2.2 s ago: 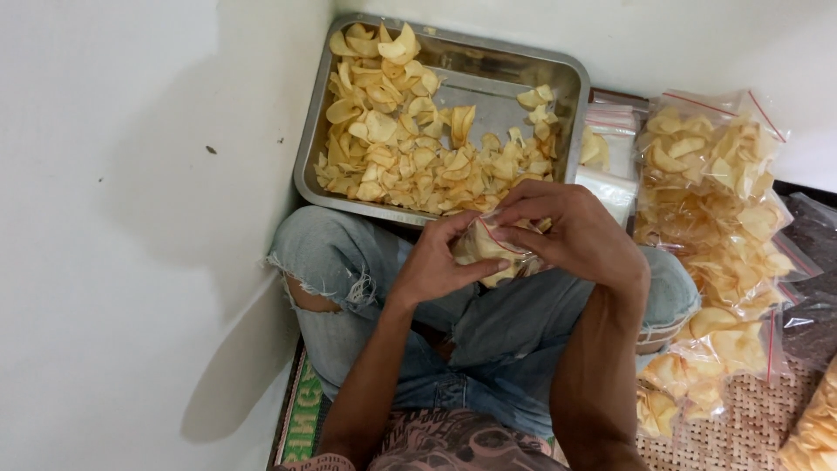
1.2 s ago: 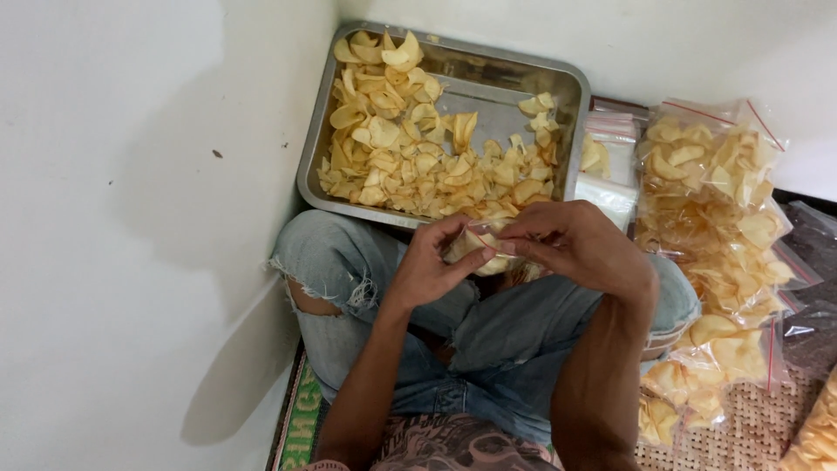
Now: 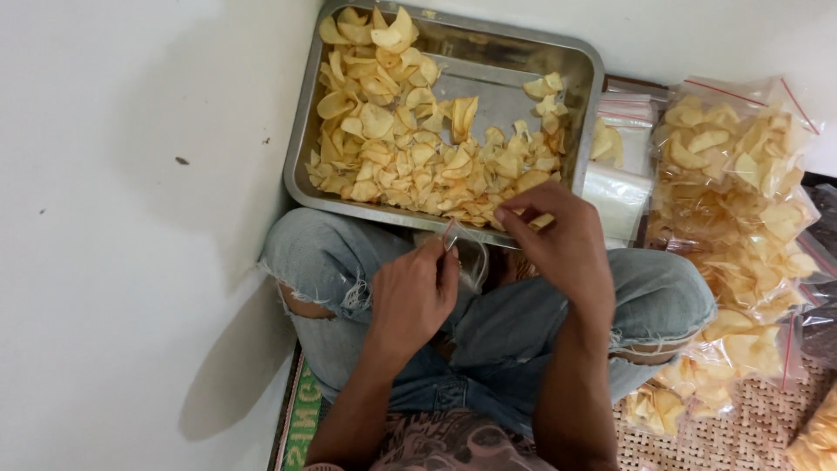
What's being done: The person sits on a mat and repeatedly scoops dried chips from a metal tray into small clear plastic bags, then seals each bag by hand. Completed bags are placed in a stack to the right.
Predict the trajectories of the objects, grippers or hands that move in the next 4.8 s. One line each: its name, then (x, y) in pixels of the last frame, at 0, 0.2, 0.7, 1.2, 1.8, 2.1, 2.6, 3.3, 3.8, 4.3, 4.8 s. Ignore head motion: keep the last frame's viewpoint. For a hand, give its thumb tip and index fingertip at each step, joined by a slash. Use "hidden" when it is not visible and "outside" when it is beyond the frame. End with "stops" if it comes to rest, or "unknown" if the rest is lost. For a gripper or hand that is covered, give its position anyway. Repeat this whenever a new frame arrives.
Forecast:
small clear zip bag of chips: (458, 259) (459, 256) (459, 248) (460, 252) (457, 255) (450, 260) (447, 252) (447, 253) (475, 253) stops
pale yellow chip: hidden hidden hidden hidden hidden hidden hidden hidden hidden (527, 207) (487, 240)
left hand: (451, 251)/(444, 279) (456, 247)/(450, 272) (457, 244)/(449, 273) (456, 241)/(454, 267) (455, 247)/(454, 271) (445, 247)/(444, 271) (438, 242)/(444, 256) (446, 250)/(449, 267) (471, 252)/(469, 269) stops
right hand: (495, 212)/(498, 206) (470, 204)/(478, 195) (469, 202)/(468, 190) (464, 199)/(470, 196) (470, 205)/(475, 198) (475, 205)/(478, 196) (482, 239)/(487, 229) (452, 239)/(456, 254) (552, 229)/(549, 212) (527, 216)/(540, 208) (486, 250)/(504, 249)

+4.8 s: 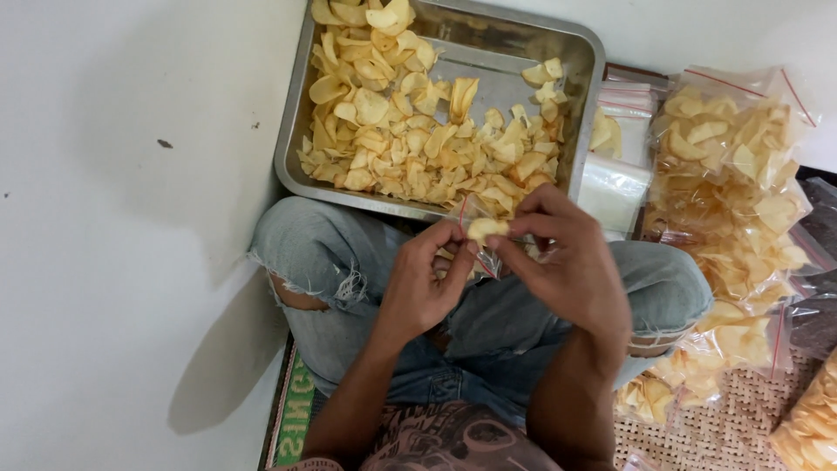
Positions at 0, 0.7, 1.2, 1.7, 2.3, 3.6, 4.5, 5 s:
golden chip: hidden hidden hidden hidden (526, 173) (468, 234) hidden hidden
left hand: (472, 241)/(472, 254) (470, 247)/(468, 258) (466, 245)/(462, 260) (473, 243)/(468, 257) (467, 242)/(465, 256) (463, 246)/(459, 260) (436, 228)/(397, 188) (452, 209)/(458, 229)
right hand: (485, 239)/(503, 238) (478, 238)/(481, 233) (566, 171)/(572, 162) (537, 188)/(532, 171) (525, 167)/(537, 162) (481, 238)/(478, 231) (500, 220)/(500, 209) (504, 222)/(499, 228)

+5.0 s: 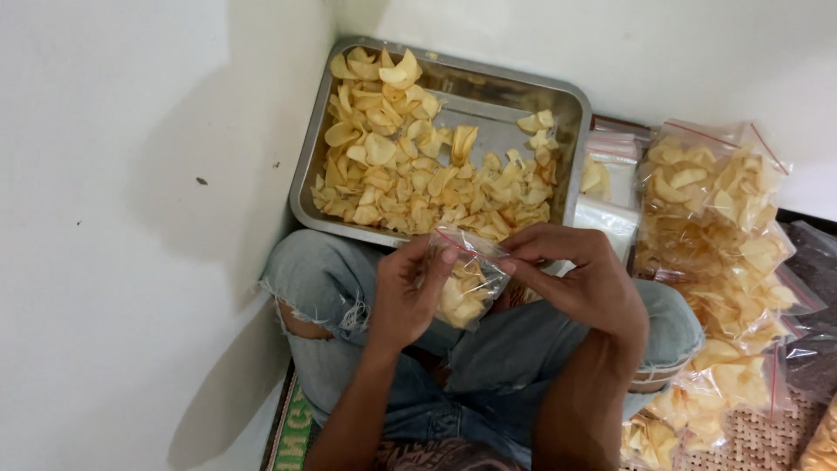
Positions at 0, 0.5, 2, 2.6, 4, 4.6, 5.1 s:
small clear zip bag of chips: (466, 280) (473, 289) (483, 319) (485, 311) (493, 313) (499, 324) (499, 323)
left hand: (454, 245)/(459, 263) (460, 264)/(462, 258) (460, 273)/(475, 273) (491, 289)/(493, 277) (486, 289)/(489, 275) (499, 293)/(502, 276) (498, 289)/(500, 280)
right hand: (501, 258)/(496, 263) (508, 268)/(527, 202) (505, 282)/(505, 282) (505, 290)/(509, 281) (507, 288)/(513, 291) (502, 293)/(510, 295) (505, 299)/(514, 302)

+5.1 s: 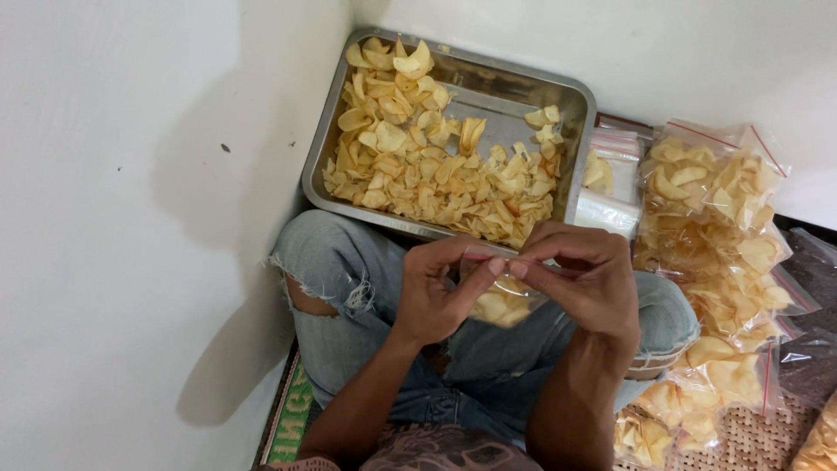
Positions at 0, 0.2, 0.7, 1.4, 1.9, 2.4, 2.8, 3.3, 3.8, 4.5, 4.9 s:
small clear zip bag of chips: (502, 290) (507, 286) (514, 280) (495, 278) (479, 286) (475, 285) (491, 292) (528, 304) (534, 305) (542, 300) (556, 308)
left hand: (502, 257)/(505, 249) (504, 255)/(511, 250) (494, 235)/(512, 250) (490, 247)/(492, 239) (479, 252)/(474, 244) (472, 247)/(472, 242) (481, 255)/(485, 252) (537, 274)/(531, 271) (542, 274)/(543, 272) (540, 265)/(537, 262) (535, 256)/(539, 275)
right hand: (509, 269)/(518, 272) (510, 263)/(520, 268) (517, 253)/(528, 257) (494, 257)/(506, 259) (502, 253)/(509, 258) (505, 258)/(510, 260) (525, 261)/(528, 275) (534, 281)/(541, 283) (537, 280)/(543, 287) (540, 272)/(547, 277) (585, 274)/(586, 276)

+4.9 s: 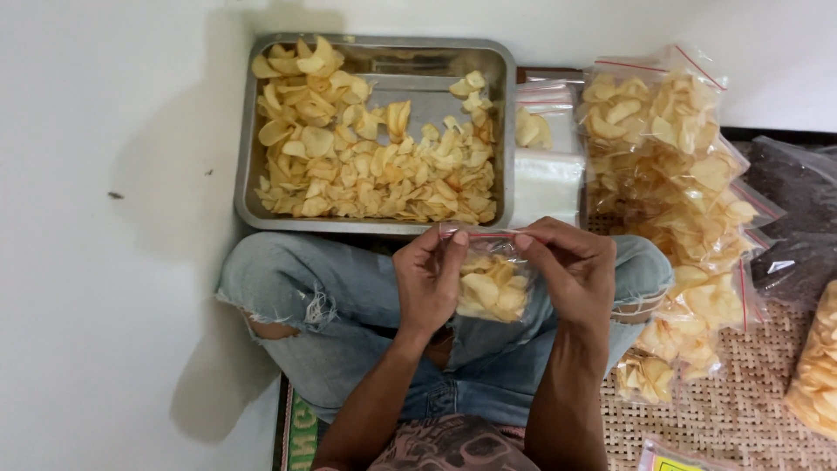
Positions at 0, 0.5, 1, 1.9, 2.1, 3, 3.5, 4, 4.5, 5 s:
small clear zip bag of chips: (490, 277) (567, 249) (672, 197) (727, 158) (738, 177) stops
empty clear zip bag: hidden hidden hidden hidden hidden (553, 165) (547, 204) (468, 241) (453, 298) (428, 279)
left hand: (460, 231)/(471, 248) (539, 192)/(546, 230) (627, 187)/(639, 180) (665, 267)/(662, 260) (649, 271)/(649, 261) (558, 241)/(565, 229) (518, 233)/(541, 209) (458, 231)/(479, 254) (437, 281)/(451, 294) (431, 271)/(429, 274)
right hand: (511, 238)/(512, 240) (610, 225)/(603, 221) (682, 208)/(696, 207) (731, 170)/(726, 215) (736, 179)/(779, 193) (547, 163)/(549, 162) (557, 213)/(558, 210) (519, 215)/(518, 206) (448, 257)/(430, 257) (435, 290)/(442, 257)

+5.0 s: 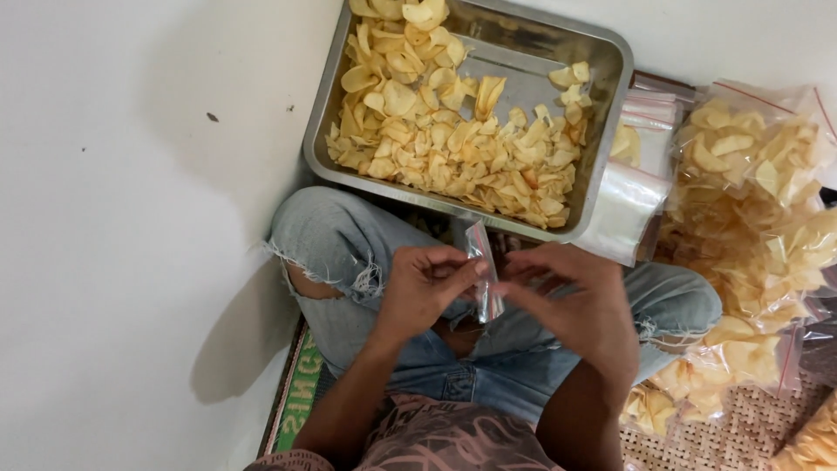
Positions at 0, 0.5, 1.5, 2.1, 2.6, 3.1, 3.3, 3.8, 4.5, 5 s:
empty clear zip bag: (483, 272) (471, 260) (467, 239) (459, 241) (452, 229) (444, 204) (446, 199) (450, 197) (459, 206) (465, 209)
small yellow chip: hidden hidden hidden hidden hidden hidden hidden hidden (520, 186) (471, 209)
left hand: (488, 266)/(482, 267) (485, 252)/(473, 272) (447, 249)/(430, 252) (435, 253)/(428, 245) (440, 223)/(438, 214) (435, 200)/(429, 189) (438, 197)/(432, 187) (443, 205)/(431, 188) (445, 207)/(441, 195) (464, 218)/(460, 206)
right hand: (492, 288)/(507, 256) (481, 264)/(476, 279) (506, 226)/(503, 215) (493, 227)/(487, 220) (467, 236)/(468, 197) (462, 163)/(462, 154) (483, 138)/(479, 114) (481, 176)/(493, 161) (508, 176)/(515, 175) (476, 226)/(487, 231)

